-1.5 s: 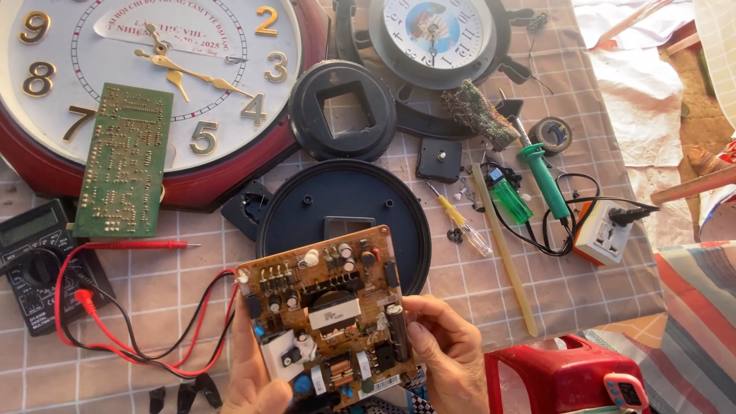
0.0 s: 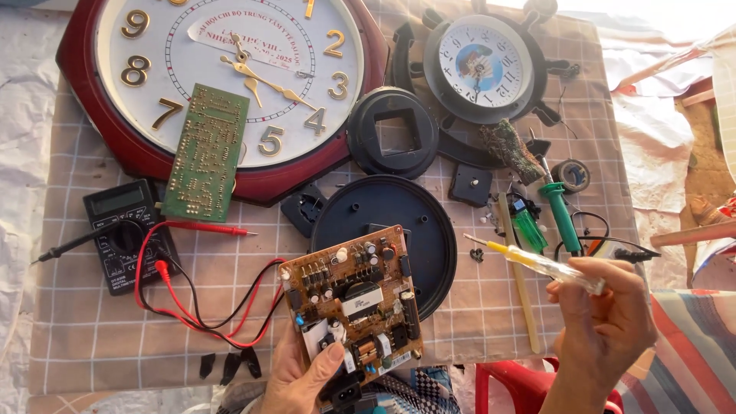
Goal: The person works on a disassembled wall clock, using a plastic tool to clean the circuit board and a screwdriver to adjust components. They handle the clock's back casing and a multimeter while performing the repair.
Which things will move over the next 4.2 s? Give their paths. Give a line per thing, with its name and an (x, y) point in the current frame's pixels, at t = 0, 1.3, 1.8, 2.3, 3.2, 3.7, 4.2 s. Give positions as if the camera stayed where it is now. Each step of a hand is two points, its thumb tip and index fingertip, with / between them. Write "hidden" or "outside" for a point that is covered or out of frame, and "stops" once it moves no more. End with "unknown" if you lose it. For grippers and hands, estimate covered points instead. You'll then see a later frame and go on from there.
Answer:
square brown power supply circuit board: (351, 313) (366, 328) (340, 321) (209, 300) (132, 311) (82, 315) (64, 321)
yellow screwdriver with clear handle: (538, 263) (494, 276) (532, 260) (486, 247) (476, 253) stops
round black clock back casing: (385, 244) (385, 244) (385, 244) (385, 244) (542, 244) (484, 314) (385, 325)
left hand: (339, 341)/(322, 295) (354, 362)/(339, 307) (327, 359)/(311, 296) (201, 348)/(173, 297) (130, 365)/(99, 322) (74, 376)/(22, 342) (64, 383)/(4, 351)
right hand: (568, 277)/(574, 263) (528, 291)/(541, 268) (567, 277)/(585, 264) (496, 266)/(508, 259) (529, 273)/(570, 231) (480, 334)/(496, 295) (388, 347)/(382, 306)

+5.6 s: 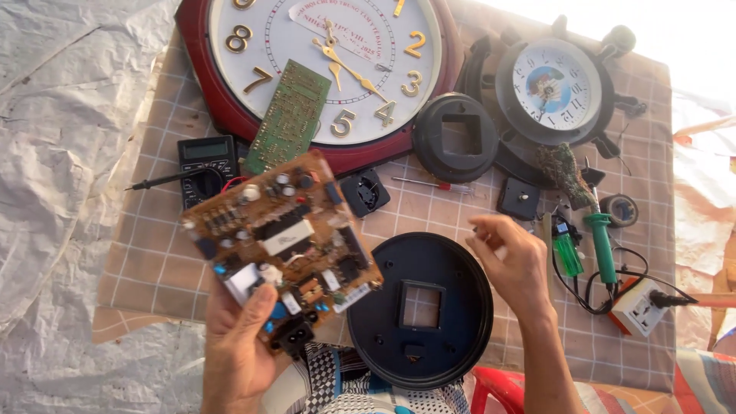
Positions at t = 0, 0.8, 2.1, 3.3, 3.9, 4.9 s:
square brown power supply circuit board: (283, 251) (273, 253) (373, 235) (374, 241) (373, 244) (368, 229)
round black clock back casing: (419, 310) (431, 272) (451, 254) stops
left hand: (270, 290)/(243, 236) (263, 291)/(236, 244) (343, 256)/(321, 217) (348, 279)/(327, 230) (347, 281)/(322, 228) (330, 263)/(318, 226)
right hand: (465, 240)/(467, 225) (473, 210)/(472, 217) (478, 326)/(474, 320) (476, 313)/(481, 308) (489, 312)/(483, 302) (477, 299)/(474, 290)

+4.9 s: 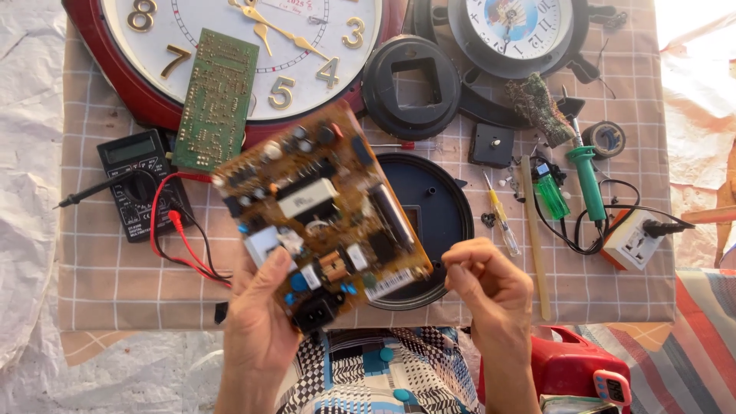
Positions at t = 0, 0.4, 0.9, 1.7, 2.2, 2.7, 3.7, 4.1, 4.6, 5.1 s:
square brown power supply circuit board: (322, 213) (244, 214) (178, 240) (89, 252) (61, 255) (183, 233) (323, 216) (317, 219) (399, 238) (403, 240)
left hand: (281, 258)/(267, 219) (212, 266)/(187, 230) (149, 291)/(122, 261) (62, 312)/(24, 273) (39, 316)/outside (163, 284)/(136, 230) (301, 249)/(289, 208) (293, 247)/(286, 216) (385, 244)/(376, 211) (389, 242)/(371, 204)
right hand: (448, 271)/(444, 262) (356, 246)/(356, 255) (349, 252)/(365, 256) (527, 179)/(538, 186) (540, 161)/(543, 166) stops

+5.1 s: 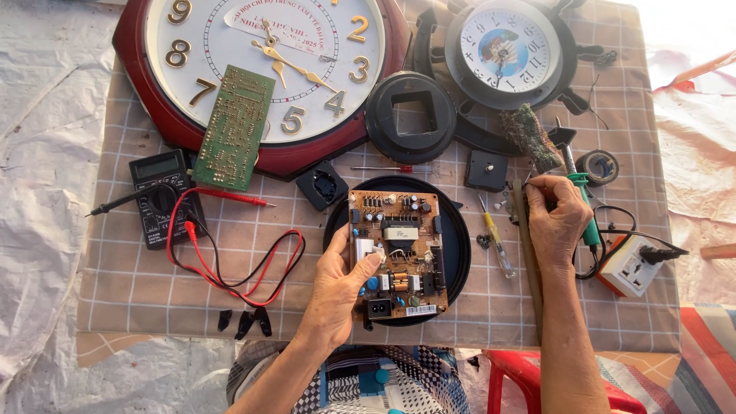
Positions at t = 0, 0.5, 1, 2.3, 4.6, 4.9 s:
square brown power supply circuit board: (397, 254) (396, 258) (395, 256) (403, 233) stops
left hand: (381, 253)/(367, 218) (377, 257)/(370, 224) (366, 256)/(362, 222) (259, 159)/(198, 98) unknown
right hand: (530, 186)/(531, 185) (531, 187)/(532, 186) (531, 187)/(532, 185) (542, 169)/(542, 167) unknown

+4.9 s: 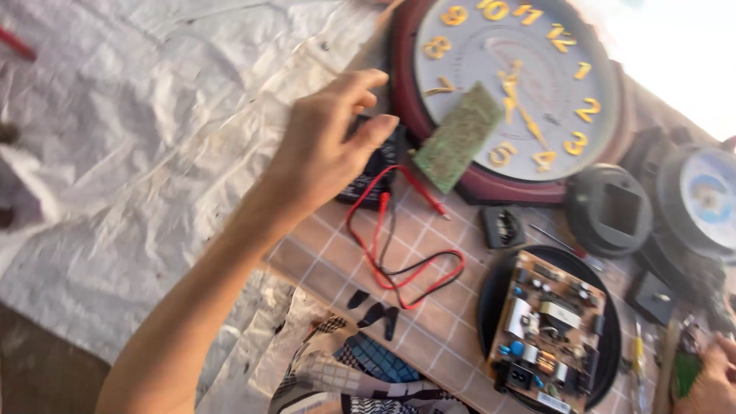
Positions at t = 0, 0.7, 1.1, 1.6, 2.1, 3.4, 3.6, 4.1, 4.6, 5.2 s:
square brown power supply circuit board: (549, 330) (549, 330) (549, 330) (549, 330) (549, 330) (549, 330) (549, 330) (540, 320) stops
long circuit board, green on one side and brown on the other: (459, 137) (464, 138) (516, 153) (553, 222) (547, 220) (480, 254) (479, 256) (474, 257) (439, 245) (445, 248)
left hand: (391, 122)/(384, 80) (471, 163)/(470, 91) (529, 169)/(523, 127) (571, 191)/(587, 217) (578, 192)/(583, 204) (492, 226)/(514, 230) (494, 226)/(513, 231) (485, 226)/(510, 226) (442, 218)/(477, 219) (443, 225)/(483, 223)

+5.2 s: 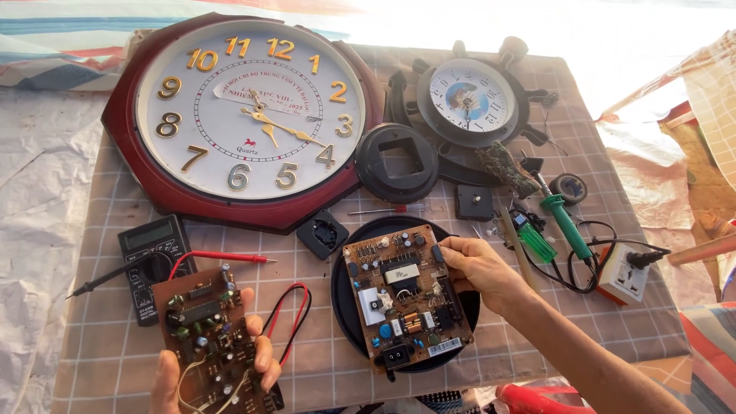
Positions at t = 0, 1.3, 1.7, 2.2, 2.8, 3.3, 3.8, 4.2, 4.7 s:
square brown power supply circuit board: (406, 296) (432, 126) (429, 125) (429, 125) (423, 129) stops
long circuit board, green on one side and brown on the other: (215, 348) (210, 356) (243, 344) (298, 333) (231, 344) (231, 345) (243, 342) (290, 320) (359, 292)
small screwdriver with red and clear handle: (394, 208) (394, 208) (394, 208) (394, 208) (394, 208) (396, 207) (398, 205) (400, 203) (473, 288)
left hand: (165, 351)/(247, 294) (153, 344)/(252, 316) (186, 318)/(267, 289) (244, 299)/(335, 290) (170, 316)/(255, 282) (168, 322)/(256, 291) (182, 315)/(262, 283) (243, 294)/(310, 274) (317, 267)/(328, 266)
right hand: (436, 249)/(433, 261) (478, 113)/(474, 111) (475, 113)/(472, 111) (480, 121)/(468, 115) (471, 111)/(466, 106) (359, 198)/(362, 199) (357, 192)/(355, 195) (400, 197)/(399, 197) (433, 284)/(434, 278)

